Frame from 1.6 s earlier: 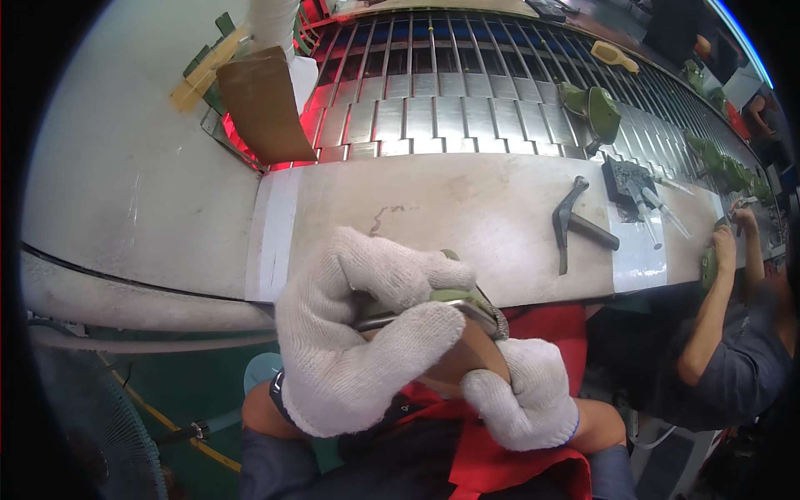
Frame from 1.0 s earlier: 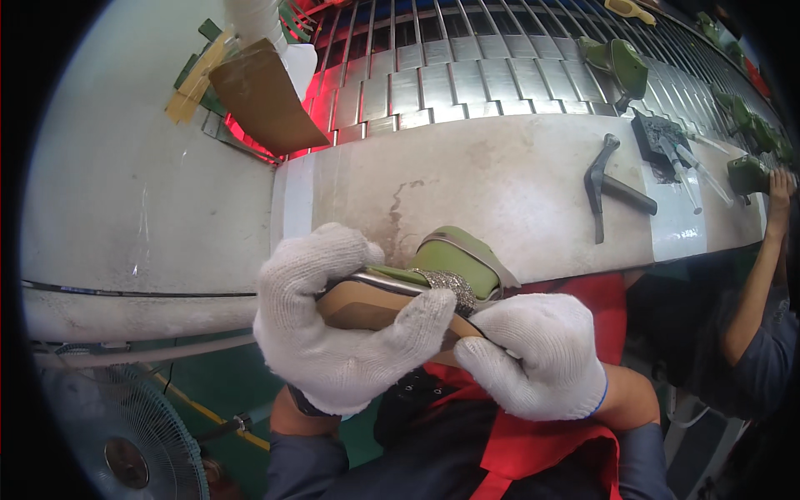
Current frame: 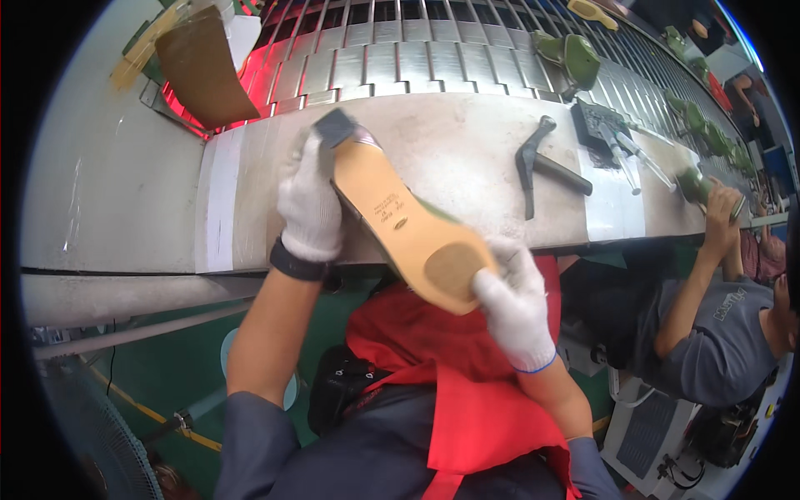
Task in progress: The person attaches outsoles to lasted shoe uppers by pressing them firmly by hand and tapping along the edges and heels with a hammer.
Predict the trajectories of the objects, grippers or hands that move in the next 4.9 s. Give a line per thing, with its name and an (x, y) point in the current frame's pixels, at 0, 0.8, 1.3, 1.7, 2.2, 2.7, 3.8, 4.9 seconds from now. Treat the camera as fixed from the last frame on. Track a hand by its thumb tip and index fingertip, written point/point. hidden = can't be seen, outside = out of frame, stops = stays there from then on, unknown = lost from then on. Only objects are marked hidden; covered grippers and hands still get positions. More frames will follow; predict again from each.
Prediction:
green high-heeled shoe with tan sole: (402, 219) (369, 220) (358, 212) (398, 210) (398, 210) (403, 211) (393, 219) (392, 213)
left hand: (316, 135)/(351, 126) (288, 152)/(389, 156) (308, 146)/(381, 150) (382, 92)/(398, 102) (402, 95)/(414, 105) (401, 94)/(411, 104) (384, 269)/(370, 219) (375, 245)/(376, 230)
right hand: (484, 265)/(484, 236) (409, 253)/(375, 196) (391, 233)/(359, 177) (401, 160)/(414, 159) (372, 159)/(391, 142) (388, 185)/(412, 168) (422, 236)/(400, 174) (411, 224)/(398, 168)

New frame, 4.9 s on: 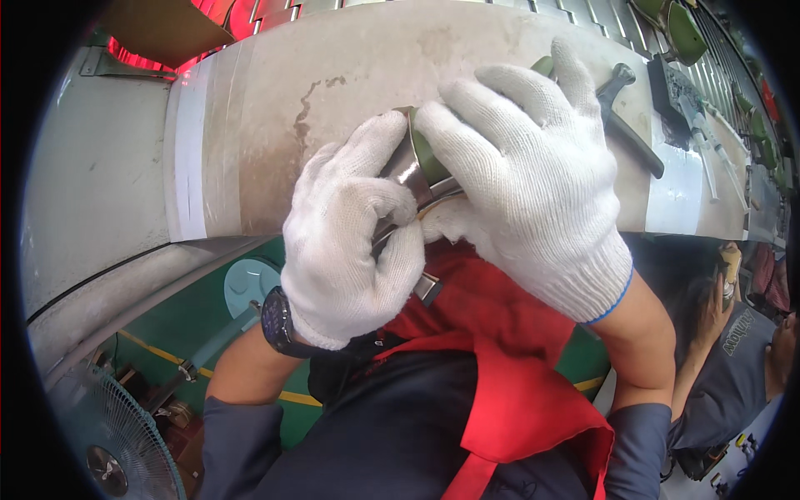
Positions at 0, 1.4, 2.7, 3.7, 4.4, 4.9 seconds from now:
green high-heeled shoe with tan sole: (425, 169) (444, 153) (510, 134) (486, 162) (445, 145) (437, 142)
black cobbler's hammer: (618, 119) (618, 119) (654, 152) (554, 261) (520, 261) (446, 266)
left hand: (396, 214)/(398, 196) (399, 211)/(398, 117) (478, 202)/(537, 67) (470, 192)/(516, 61) (424, 145)/(443, 90) (428, 145)/(446, 91)
right hand: (449, 182)/(438, 102) (624, 496)/outside (591, 155)/(581, 109) (500, 234)/(532, 189) (482, 230)/(490, 185) (419, 272)/(422, 222)

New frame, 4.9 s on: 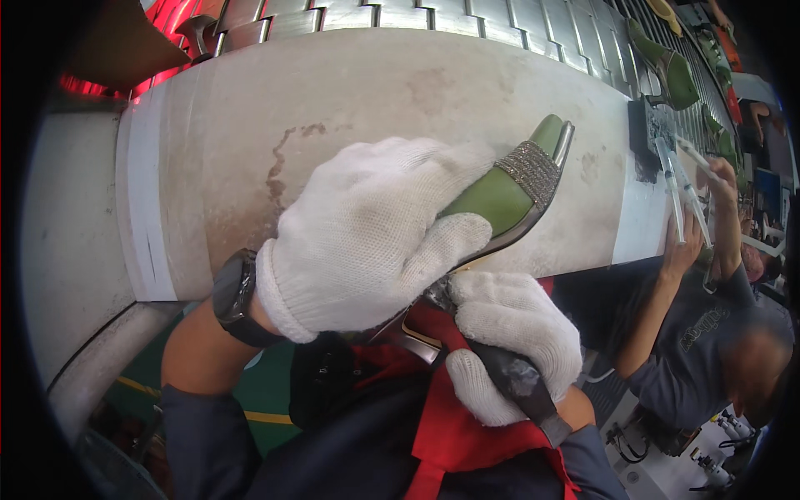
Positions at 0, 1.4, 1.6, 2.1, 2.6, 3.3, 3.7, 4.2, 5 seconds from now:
green high-heeled shoe with tan sole: (469, 219) (492, 211) (516, 141) (613, 379) (561, 401) (385, 243) (369, 238) (359, 221) (364, 226)
black cobbler's hammer: (502, 362) (627, 155) (602, 179) (687, 491) (710, 453) (550, 321) (586, 305) (574, 382) (549, 425)
left hand: (461, 222)/(479, 160) (511, 237)/(513, 132) (545, 196)/(529, 23) (607, 376)/(734, 297) (588, 385)/(716, 357) (447, 286)/(435, 270) (442, 293)/(424, 284) (419, 301)/(419, 299) (417, 297)/(421, 279)
right hand: (448, 348)/(463, 311) (611, 126)/(590, 110) (591, 143)/(575, 133) outside/(704, 466) (649, 488)/(707, 416) (520, 310)/(507, 289) (553, 304)/(535, 276) (499, 398)/(509, 365) (487, 421)/(497, 408)

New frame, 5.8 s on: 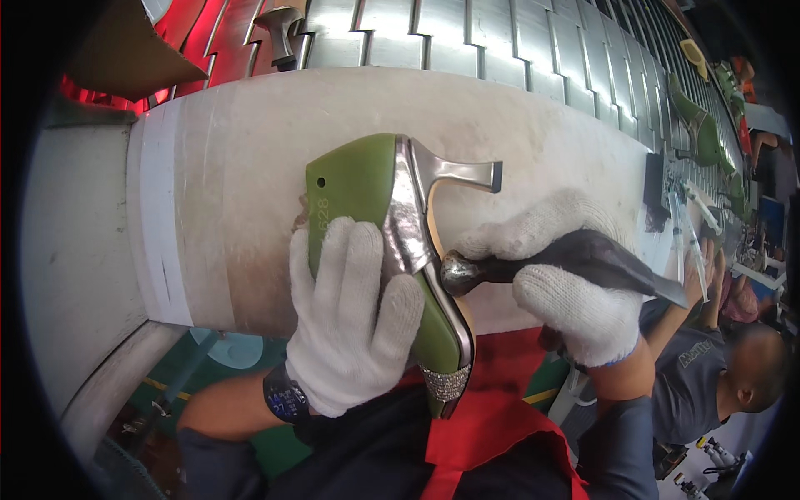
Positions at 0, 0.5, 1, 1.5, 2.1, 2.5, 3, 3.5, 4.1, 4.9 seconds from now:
green high-heeled shoe with tan sole: (400, 250) (392, 244) (398, 264) (413, 282) (402, 285) (395, 271) (587, 171) (591, 22) (604, 33) (604, 33)
black cobbler's hammer: (569, 260) (560, 208) (563, 194) (578, 329) (608, 373) (538, 286) (534, 271) (529, 256) stops
left hand: (406, 292)/(412, 266) (410, 300)/(418, 267) (400, 289)/(406, 261) (410, 301)/(481, 259) (402, 310)/(448, 270) (402, 292)/(445, 258) (487, 274)/(490, 178) (453, 239)/(455, 206) (214, 82)/(198, 96) (279, 14)/(266, 7)
right hand: (508, 290)/(498, 248) (495, 218)/(489, 180) (501, 243)/(477, 217) (525, 335)/(522, 309) (572, 378)/(573, 320) (522, 278)/(530, 250) (526, 317)/(619, 228) (590, 38)/(612, 44) (499, 96)/(501, 81) (482, 75)/(477, 69)

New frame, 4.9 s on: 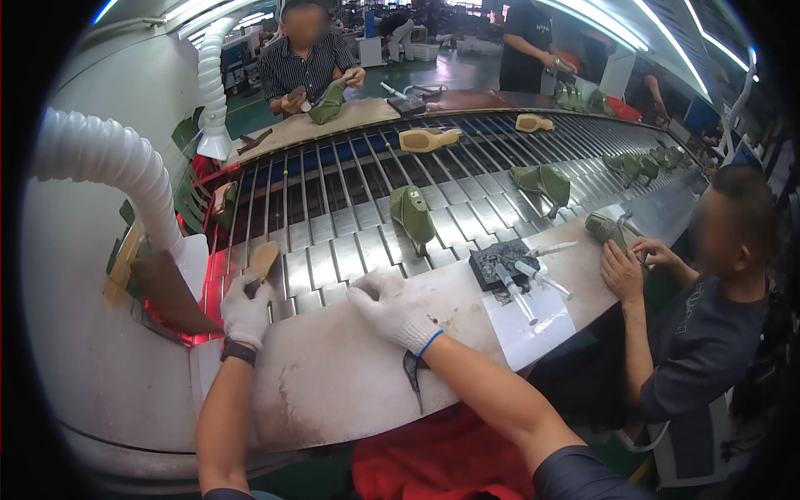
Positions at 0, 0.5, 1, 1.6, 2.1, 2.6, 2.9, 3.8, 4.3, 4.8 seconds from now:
tan outsole with heel: (261, 265) (395, 250) (371, 263) (366, 268) (347, 334) (351, 317) (348, 316) (363, 340) (417, 401) (429, 411)
green lasted shoe upper: (222, 204) (222, 204) (222, 204) (242, 184) (265, 303) (284, 364) (286, 367) (281, 363) (245, 362) (247, 384)
left hand: (264, 284)/(256, 279) (318, 261)/(306, 241) (234, 215)/(203, 212) (241, 202)/(221, 187) (253, 347)/(220, 312) (289, 413)/(252, 371) (291, 417)/(253, 375) (286, 361)/(261, 327) (245, 358)/(230, 328) (241, 362)/(233, 317)
right hand: (353, 289)/(359, 285) (354, 274)/(366, 259) (341, 303)/(345, 280) (327, 312)/(332, 290) (333, 387)/(340, 347) (363, 363)/(356, 340) (350, 335)/(360, 349) (394, 380)/(400, 359) (462, 438)/(449, 417) (421, 436)/(413, 426)

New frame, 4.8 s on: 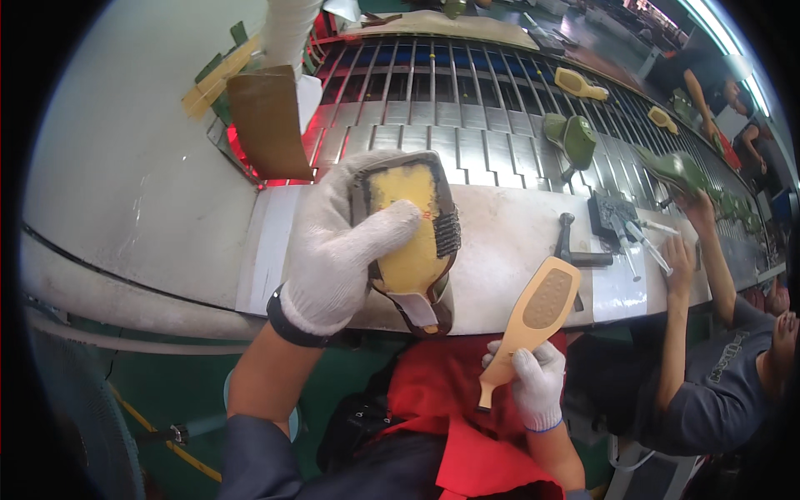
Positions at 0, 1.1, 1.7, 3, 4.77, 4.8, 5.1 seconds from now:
tan outsole with heel: (531, 325) (460, 334) (451, 337) (472, 320) (336, 347) (330, 339) (297, 322)
green lasted shoe upper: (409, 237) (449, 273) (444, 272) (423, 297) (363, 298) (360, 294) (351, 284)
left hand: (415, 208)/(407, 158) (462, 384)/(489, 228) (459, 398)/(485, 226) (432, 217)/(502, 210) (318, 288)/(308, 264) (313, 271)/(317, 252) (284, 227)/(302, 236)
right hand: (516, 347)/(507, 336) (446, 374)/(427, 361) (439, 370)/(426, 362) (472, 348)/(454, 326) (344, 387)/(360, 370) (345, 380)/(361, 364) (325, 353)/(344, 353)

